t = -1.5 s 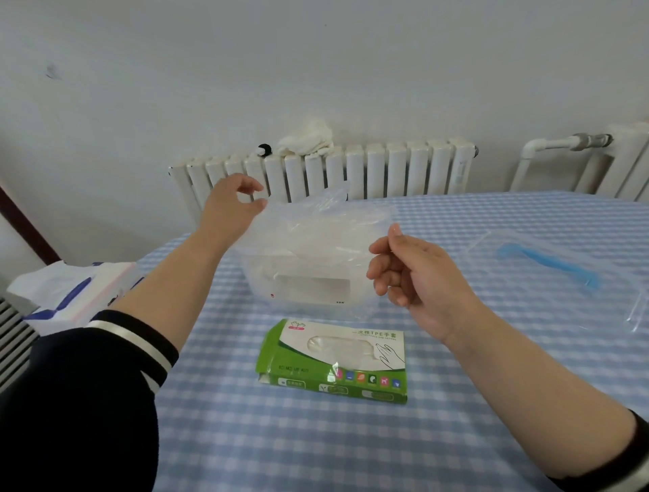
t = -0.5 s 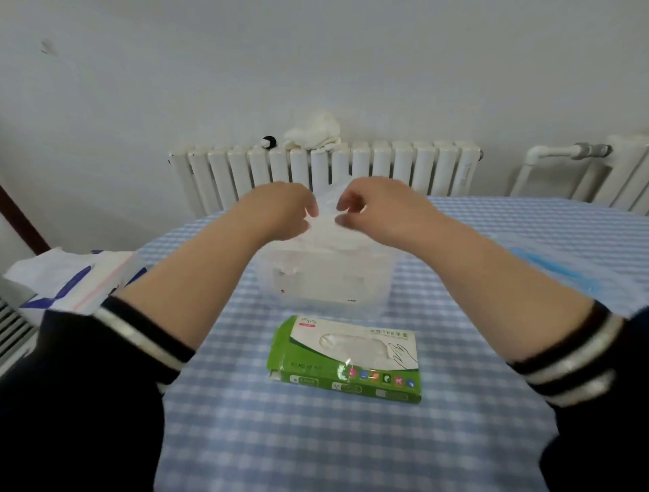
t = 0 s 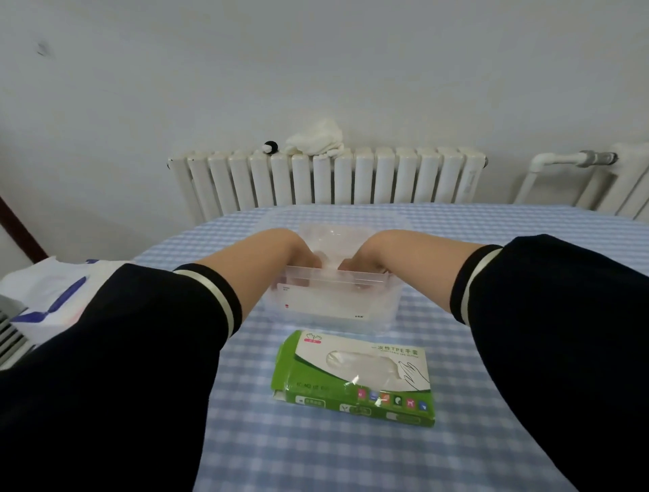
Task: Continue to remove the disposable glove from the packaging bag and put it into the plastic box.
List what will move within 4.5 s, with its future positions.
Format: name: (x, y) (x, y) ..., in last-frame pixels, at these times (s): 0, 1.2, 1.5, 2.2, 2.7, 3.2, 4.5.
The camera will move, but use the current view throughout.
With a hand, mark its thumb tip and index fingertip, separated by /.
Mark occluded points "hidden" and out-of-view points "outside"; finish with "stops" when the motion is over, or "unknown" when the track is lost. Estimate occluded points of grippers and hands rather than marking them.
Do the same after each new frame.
clear disposable glove: hidden hidden (347, 358) (353, 348) (365, 338) (382, 303) (359, 241)
left hand: (315, 272)/(299, 284) (371, 401)/(359, 321) (370, 409)/(357, 319) (370, 402)/(358, 354) (373, 403)/(364, 346) (369, 404)/(354, 347) (326, 200)/(326, 210)
right hand: (354, 281)/(353, 271) (358, 369)/(336, 363) (351, 362)/(336, 361) (347, 319)/(348, 333) (340, 350)/(378, 336) (430, 245)/(411, 265) (449, 254)/(456, 225)

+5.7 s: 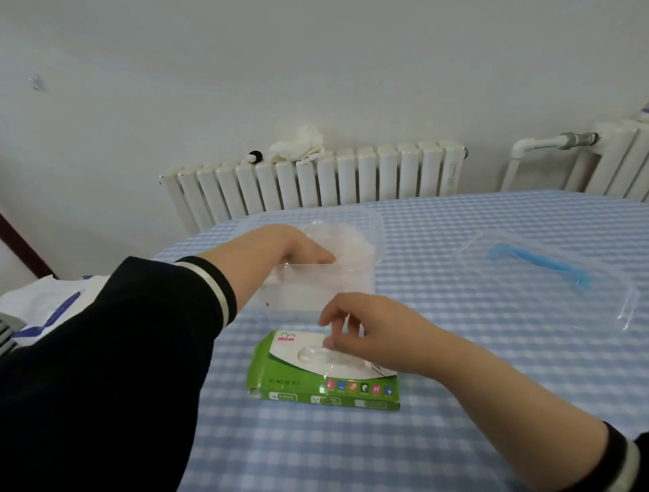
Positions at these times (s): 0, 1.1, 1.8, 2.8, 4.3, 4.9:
clear disposable glove: hidden hidden (303, 361) (269, 342) (288, 239) (293, 241)
left hand: (332, 277)/(331, 270) (315, 229)/(331, 223) (339, 394)/(328, 316) (337, 392)/(323, 323) (280, 253)/(284, 229) (277, 251)/(281, 224)
right hand: (322, 336)/(318, 321) (317, 360)/(304, 359) (325, 340)/(327, 341) (348, 267)/(343, 273) (304, 250)/(309, 244) (321, 249)/(315, 233)

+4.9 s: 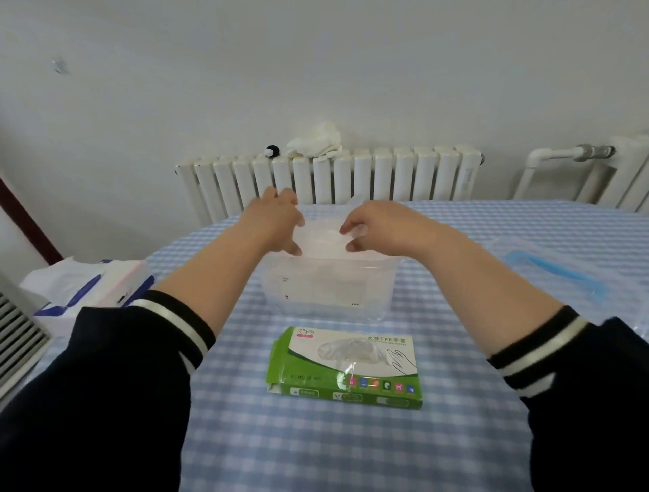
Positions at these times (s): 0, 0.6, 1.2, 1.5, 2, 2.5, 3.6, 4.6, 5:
clear disposable glove: (353, 352) (353, 352) (349, 331) (358, 318) (362, 306) (380, 276) (370, 262) (336, 224) (341, 241)
left hand: (299, 246)/(302, 219) (330, 303)/(336, 289) (357, 378)/(349, 313) (359, 379)/(348, 308) (359, 380)/(354, 316) (343, 367)/(346, 303) (403, 169)/(399, 183) (305, 176)/(308, 174) (284, 220)/(291, 226)
right hand: (346, 245)/(339, 229) (361, 264)/(360, 251) (340, 304)/(349, 320) (368, 256)/(353, 291) (398, 223)/(368, 248) (456, 183)/(434, 210) (389, 254)/(360, 228) (380, 403)/(368, 355) (383, 401)/(372, 349)

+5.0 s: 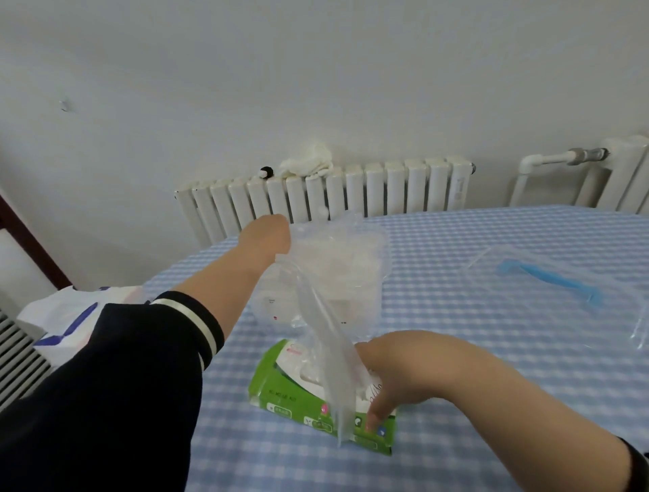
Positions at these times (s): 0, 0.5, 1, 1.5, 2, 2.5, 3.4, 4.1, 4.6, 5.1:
green and white glove package: (324, 396) (322, 395) (316, 391) (316, 391) (316, 391) (379, 376) (348, 394) stops
clear disposable glove: (330, 340) (330, 340) (320, 312) (348, 289) (377, 286) (356, 287) (337, 224) (309, 256) (323, 240) (322, 202)
left hand: (271, 241)/(278, 246) (272, 270)/(269, 267) (323, 201)/(334, 223) (334, 312)/(327, 297) (355, 199)/(371, 223) (383, 237)/(365, 236) (277, 172)/(276, 162) (286, 242)/(276, 250) (290, 274)/(289, 260) (272, 159)/(310, 193)
right hand: (366, 423)/(358, 368) (351, 418)/(348, 348) (323, 288)/(323, 291) (391, 225)/(361, 242) (415, 212)/(393, 213) (355, 384)/(347, 302) (366, 263)/(360, 272) (298, 303)/(300, 237) (348, 190)/(339, 202) (366, 157)/(360, 170)

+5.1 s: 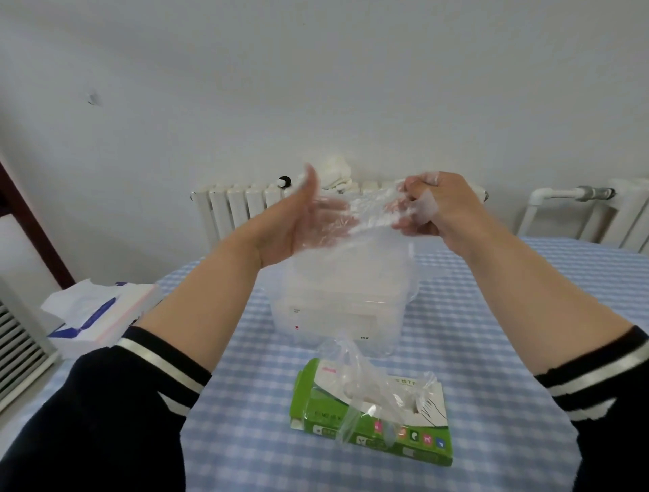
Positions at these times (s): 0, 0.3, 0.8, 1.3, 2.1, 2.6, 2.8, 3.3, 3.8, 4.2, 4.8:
clear disposable glove: (363, 218) (356, 222) (331, 256) (335, 275) (341, 279) hidden hidden hidden hidden hidden hidden
clear disposable glove: (367, 383) (367, 383) (367, 383) (367, 383) (367, 383) (364, 379) (369, 380) (370, 366) (368, 324) (358, 325) (337, 277)
left hand: (320, 173)/(347, 208) (325, 217)/(319, 203) (306, 232)/(306, 207) (330, 287)/(305, 297) (301, 233)/(308, 229) (347, 371)/(356, 337) (364, 394)/(359, 336) (371, 410)/(351, 320) (353, 356)/(355, 350) (330, 277)/(349, 289) (319, 219)/(302, 228)
right hand: (405, 179)/(399, 190) (434, 130)/(436, 134) (342, 290)/(341, 253) (352, 301)/(348, 285) (354, 257)/(350, 252) (351, 363)/(363, 358) (358, 344)/(367, 352) (363, 322)/(362, 335) (388, 295)/(370, 307) (380, 307)/(363, 293) (361, 288)/(361, 246)

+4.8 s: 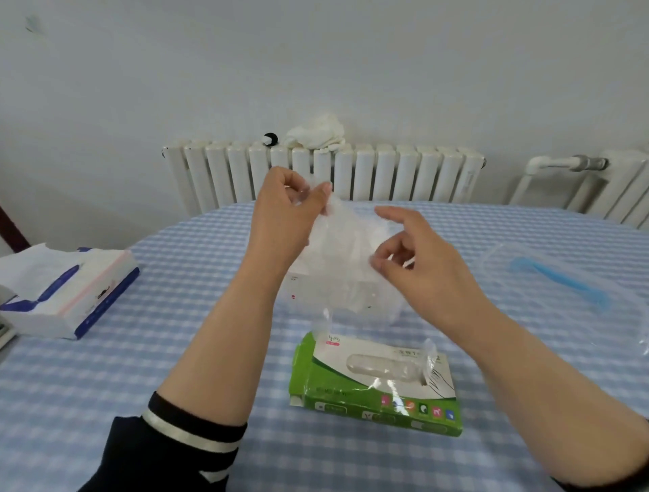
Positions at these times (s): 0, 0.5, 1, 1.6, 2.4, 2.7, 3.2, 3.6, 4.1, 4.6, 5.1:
clear disposable glove: (428, 357) (428, 357) (428, 357) (408, 363) (450, 304) (444, 307) (422, 273) (421, 254) (347, 216) (331, 237) (336, 246)
left hand: (324, 176)/(304, 186) (318, 199)/(317, 215) (339, 217)/(325, 234) (387, 413)/(388, 345) (394, 415)/(397, 347) (445, 282)/(444, 303) (399, 269)/(401, 233) (392, 244)/(383, 221) (298, 212)/(303, 167) (292, 232)/(296, 196) (307, 246)/(295, 246)
right hand: (371, 256)/(372, 208) (371, 219)/(352, 229) (365, 201)/(353, 198) (400, 381)/(397, 354) (489, 209)/(479, 231) (493, 208)/(484, 223) (445, 239)/(453, 211) (441, 239)/(461, 178) (367, 220)/(382, 178) (338, 232)/(350, 217) (348, 260)/(367, 262)

